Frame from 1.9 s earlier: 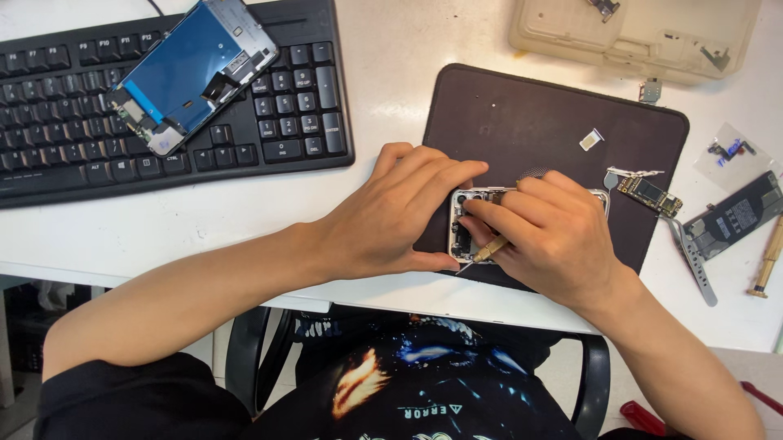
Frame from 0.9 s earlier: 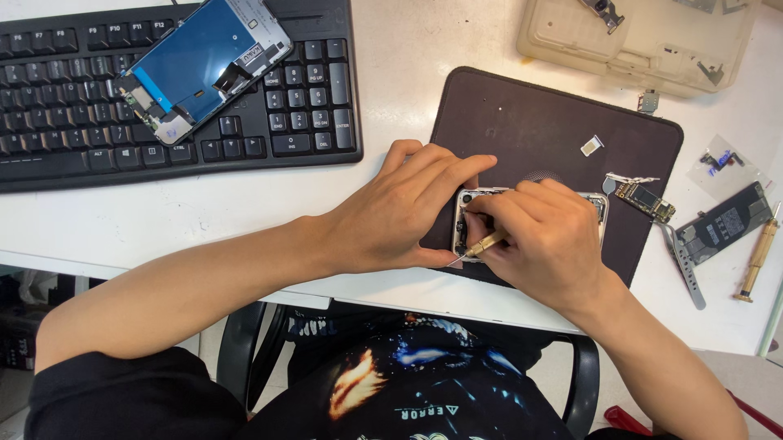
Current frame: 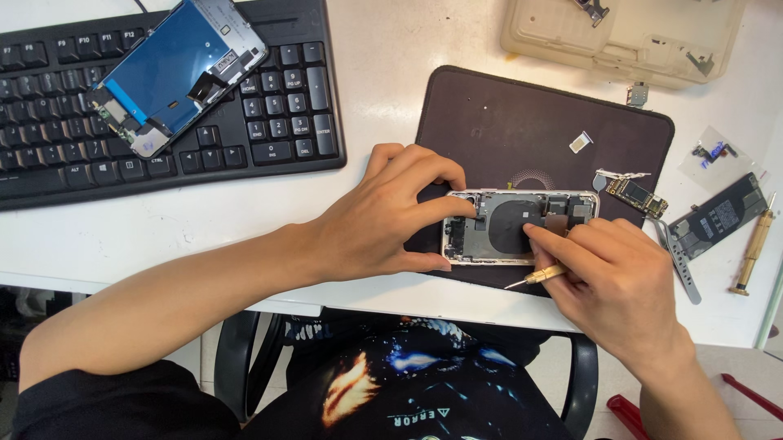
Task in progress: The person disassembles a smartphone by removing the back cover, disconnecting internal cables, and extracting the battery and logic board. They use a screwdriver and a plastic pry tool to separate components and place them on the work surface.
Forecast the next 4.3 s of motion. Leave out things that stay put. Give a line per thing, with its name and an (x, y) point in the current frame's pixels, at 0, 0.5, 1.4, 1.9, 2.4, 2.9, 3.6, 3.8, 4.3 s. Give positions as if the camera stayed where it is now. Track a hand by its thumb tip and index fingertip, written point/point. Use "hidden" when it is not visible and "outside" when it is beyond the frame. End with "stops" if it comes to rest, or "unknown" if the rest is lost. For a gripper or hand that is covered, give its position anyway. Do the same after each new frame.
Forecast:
gold screwdriver with red cap: (549, 273) (560, 249) (513, 235) (516, 238) (517, 240) (521, 242) (529, 224) (519, 235) (510, 244)
right hand: (532, 251)/(531, 229) (556, 250)/(547, 225) (491, 217)/(493, 195) (491, 224)/(492, 204) (494, 224)/(494, 207) (496, 228)/(491, 205) (505, 210)/(506, 191) (500, 213)/(502, 193) (489, 224)/(492, 202)

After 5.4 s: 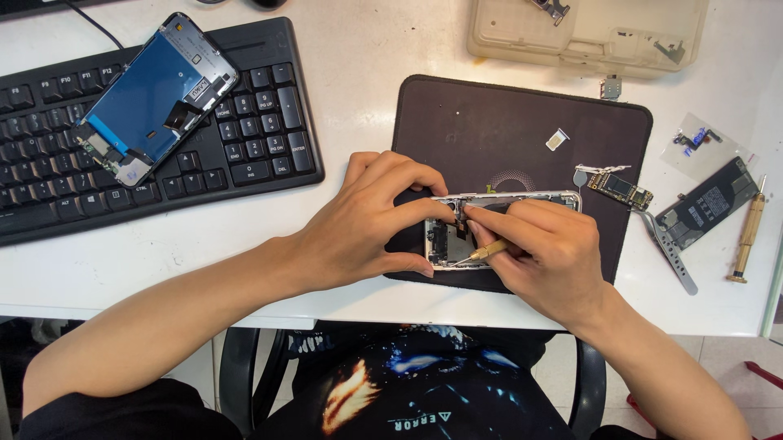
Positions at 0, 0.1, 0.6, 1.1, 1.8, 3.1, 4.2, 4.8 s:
gold screwdriver with red cap: (492, 249) (492, 249) (494, 252) (490, 251) (487, 254) (478, 257) (659, 240) (665, 250)
curved metal tweezers: (674, 254) (674, 254) (674, 254) (674, 254) (674, 254) (674, 254) (674, 254) (691, 258)
right hand: (473, 229)/(469, 207) (473, 229)/(469, 207) (473, 231)/(470, 210) (466, 238)/(472, 219) (470, 237)/(474, 218) (466, 240)/(458, 211) (664, 241)/(679, 225) (682, 242)/(690, 251)

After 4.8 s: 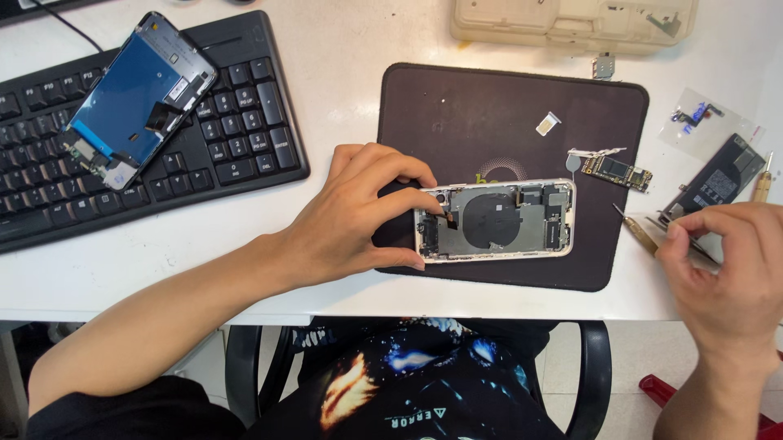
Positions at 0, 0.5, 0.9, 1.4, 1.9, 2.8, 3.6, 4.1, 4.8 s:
curved metal tweezers: (692, 244) (683, 244) (724, 232) (509, 220) (507, 228) (516, 227) (514, 229) (510, 214) (505, 214)
right hand: (688, 227)/(696, 236) (656, 233)/(669, 225) (696, 227)/(709, 221) (506, 237)/(503, 205) (487, 232)/(486, 211) (489, 226)/(483, 213) (488, 228)/(485, 215) (493, 222)/(497, 198) (488, 226)/(480, 203)

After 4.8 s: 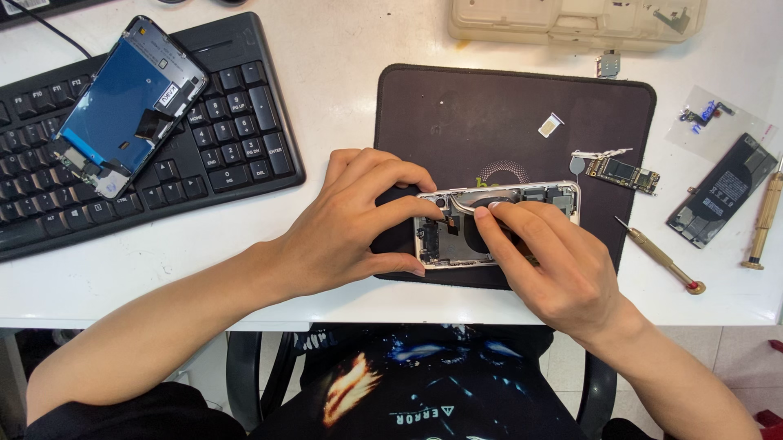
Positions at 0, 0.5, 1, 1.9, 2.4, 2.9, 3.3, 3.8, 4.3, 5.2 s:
gold screwdriver with brass cap: (765, 220) (765, 220) (765, 220) (765, 220) (765, 220) (765, 220) (765, 220) (765, 220) outside (495, 251)
curved metal tweezers: (503, 226) (503, 230) (507, 229) (506, 232) (497, 236) (563, 235) outside outside outside outside
left hand: (421, 284)/(437, 226) (422, 286)/(438, 226) (422, 286)/(438, 226) (425, 288)/(441, 227) (426, 289)/(443, 228) (423, 287)/(439, 228) (427, 283)/(448, 215) (430, 274)/(456, 180) (431, 280)/(454, 187) (432, 280)/(438, 197)
right hand: (487, 234)/(479, 211) (494, 236)/(483, 212) (500, 230)/(491, 212) (501, 235)/(493, 217) (488, 240)/(480, 219) (566, 225)/(580, 209) outside outside outside (487, 268)/(506, 272)

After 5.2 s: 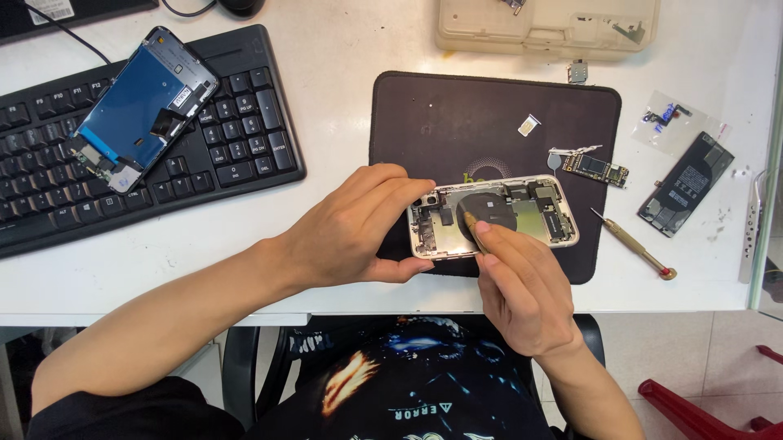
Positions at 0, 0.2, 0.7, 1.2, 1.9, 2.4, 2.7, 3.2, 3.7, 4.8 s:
gold screwdriver with brass cap: (481, 237) (472, 231) (469, 230) (471, 242) (460, 248) (466, 231) (466, 231) (466, 233) (467, 234) (543, 178)
right hand: (475, 253)/(492, 251) (476, 247)/(479, 246) (474, 246)/(472, 242) (469, 244)/(462, 236) (451, 255)/(439, 229) (458, 251)/(454, 227) (467, 253)/(452, 228) (456, 264)/(448, 232) (469, 256)/(448, 231) (557, 201)/(549, 176)

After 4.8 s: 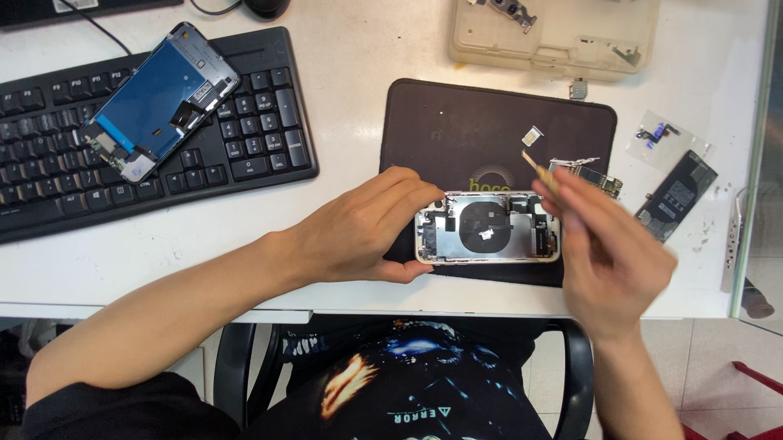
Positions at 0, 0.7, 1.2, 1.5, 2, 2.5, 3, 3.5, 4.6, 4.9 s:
gold screwdriver with brass cap: (554, 187) (529, 157) (561, 193) (503, 236) (476, 238) (471, 234) (471, 235) (471, 235) (457, 232) (456, 232)
right hand: (565, 209)/(560, 185) (520, 173)/(494, 137) (539, 188)/(549, 169) (505, 243)/(514, 239) (476, 251)/(478, 244) (467, 251)/(466, 240) (466, 250)/(468, 239) (468, 251)/(468, 239) (457, 264)/(451, 235) (466, 266)/(450, 238)

